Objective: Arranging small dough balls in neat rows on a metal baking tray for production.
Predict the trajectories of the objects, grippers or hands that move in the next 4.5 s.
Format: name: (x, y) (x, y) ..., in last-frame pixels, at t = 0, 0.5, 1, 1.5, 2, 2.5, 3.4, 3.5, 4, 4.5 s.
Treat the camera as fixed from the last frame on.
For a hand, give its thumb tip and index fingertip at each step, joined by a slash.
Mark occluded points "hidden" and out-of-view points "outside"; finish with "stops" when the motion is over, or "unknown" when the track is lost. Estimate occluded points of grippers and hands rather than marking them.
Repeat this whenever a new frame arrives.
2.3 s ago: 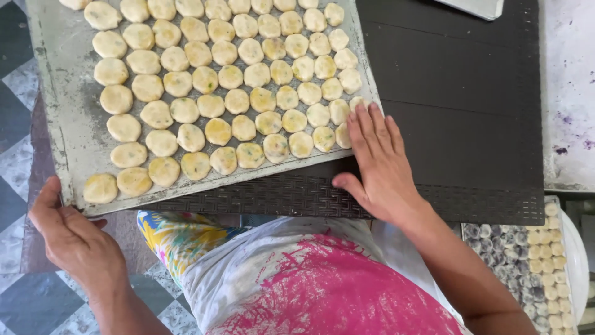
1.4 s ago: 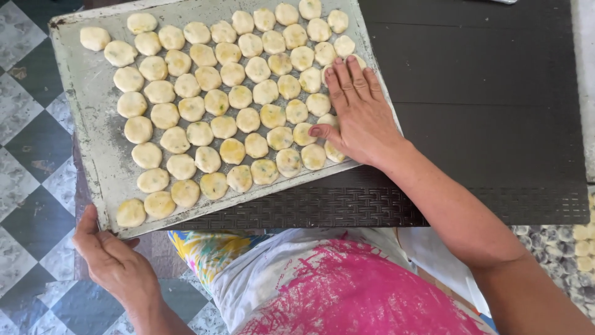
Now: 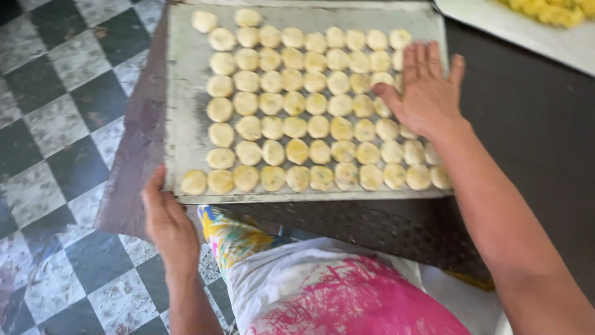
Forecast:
metal baking tray: (309, 102) (300, 98) (293, 99) (301, 104) (297, 103) (288, 107) (270, 110) (273, 110) (272, 100) (269, 98)
pale round dough piece: (247, 18) (244, 17) (285, 5) (417, 41) hidden hidden (418, 40) stops
right hand: (372, 79)/(408, 43) (243, 18)/(226, 8) (287, 9)/outside (416, 33)/(413, 28) (399, 55)/(421, 17) (358, 67)/(390, 26) (273, 82)/(303, 33) (273, 79)/(304, 32) (230, 84)/(255, 34) (200, 22)/(190, 1)

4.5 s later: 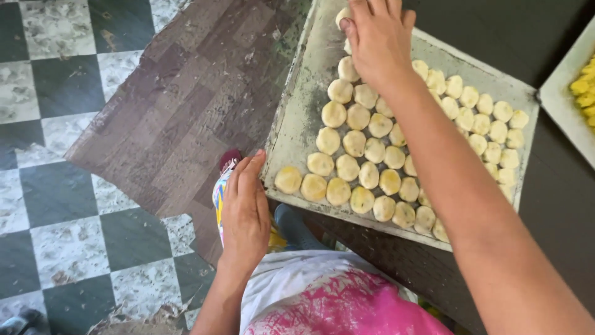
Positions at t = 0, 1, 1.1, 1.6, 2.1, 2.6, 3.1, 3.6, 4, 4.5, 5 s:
metal baking tray: (404, 128) (420, 146) (422, 146) (430, 147) (430, 147) (430, 147) (421, 149) (409, 141) stops
pale round dough piece: (344, 18) (317, 90) (315, 91) (332, 96) (317, 92) stops
left hand: (255, 185)/(262, 158) (255, 188)/(262, 160) (255, 187)/(262, 160) (335, 113)/(348, 74) (318, 101)/(331, 81) (323, 108)/(340, 80) (288, 128)/(290, 91) (276, 122)/(280, 86) (273, 123)/(281, 87) stops
right hand: (350, 20)/outside (318, 81)/(315, 80) (313, 84)/(313, 75) (411, 262)/(404, 246) (469, 281)/(466, 267) (490, 292)/(495, 275) (445, 277)/(495, 243) (452, 246)/(490, 209) (468, 217)/(496, 179) (469, 183)/(498, 148) (496, 152)/(507, 118)

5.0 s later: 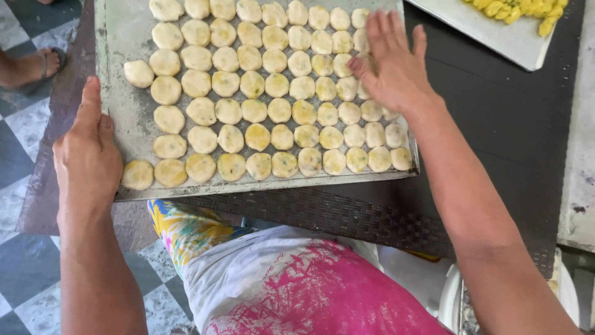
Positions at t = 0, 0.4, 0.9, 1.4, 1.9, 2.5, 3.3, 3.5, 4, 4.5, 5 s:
metal baking tray: (256, 79) (252, 78) (249, 78) (246, 80) (249, 82) (245, 78) stops
right hand: (348, 60)/(366, 21) (332, 49)/(357, 6) (307, 220)/(326, 153) (305, 184)/(324, 122) (298, 131)/(320, 76) (290, 78)/(314, 29) (265, 72)/(296, 16) (258, 213)/(269, 134) (250, 209)/(268, 135) (245, 162)/(263, 96) (238, 101)/(265, 46)

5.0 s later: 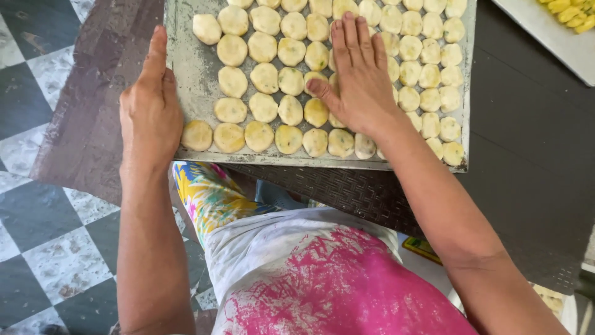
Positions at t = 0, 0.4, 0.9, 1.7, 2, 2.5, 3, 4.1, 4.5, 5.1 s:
metal baking tray: (318, 51) (322, 50) (319, 54) (316, 59) (316, 60) (317, 59) (316, 54) (315, 59) stops
right hand: (309, 76)/(339, 23) (308, 56)/(336, 1) (313, 24)/outside (256, 214)/(273, 138) (254, 182)/(274, 109) (257, 130)/(280, 65) (256, 80)/(281, 18) (217, 171)/(228, 79) (208, 221)/(213, 139) (201, 155)/(213, 82)

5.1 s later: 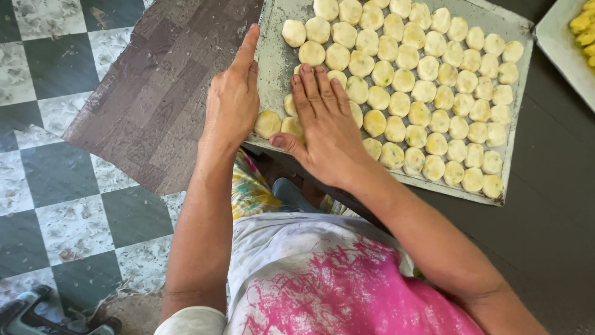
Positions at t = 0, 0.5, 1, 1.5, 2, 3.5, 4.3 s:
metal baking tray: (388, 73) (395, 70) (394, 70) (387, 66) (383, 64) (410, 76) (410, 76)
yellowish round dough piece: (268, 124) (268, 124) (268, 124) (268, 124) (268, 124) (280, 71) (289, 72)
left hand: (252, 65)/(253, 25) (251, 67)/(255, 24) (251, 67)/(254, 25) (250, 69)/(251, 24) (251, 71)/(252, 27) (287, 81)/(289, 51) (283, 75)/(288, 48)
right hand: (270, 139)/(294, 76) (276, 87)/(307, 32) (281, 48)/outside (305, 13)/outside (289, 2)/outside (436, 174)/(426, 157) (424, 179)/(418, 161)

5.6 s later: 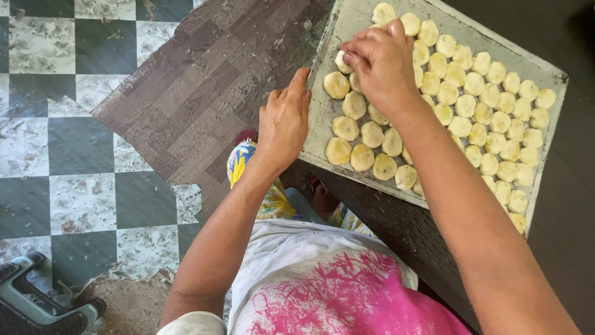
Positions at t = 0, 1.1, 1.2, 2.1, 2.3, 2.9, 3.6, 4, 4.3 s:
metal baking tray: (432, 104) (441, 114) (441, 115) (458, 111) (460, 109) (453, 111) stops
right hand: (338, 60)/(343, 41) (303, 130)/(335, 75) (309, 114)/(341, 62) (299, 157)/(337, 97) (339, 157)/(360, 87) (327, 111)/(377, 65) (402, 121)/(443, 81) (427, 139)/(467, 103) (452, 145)/(496, 112)

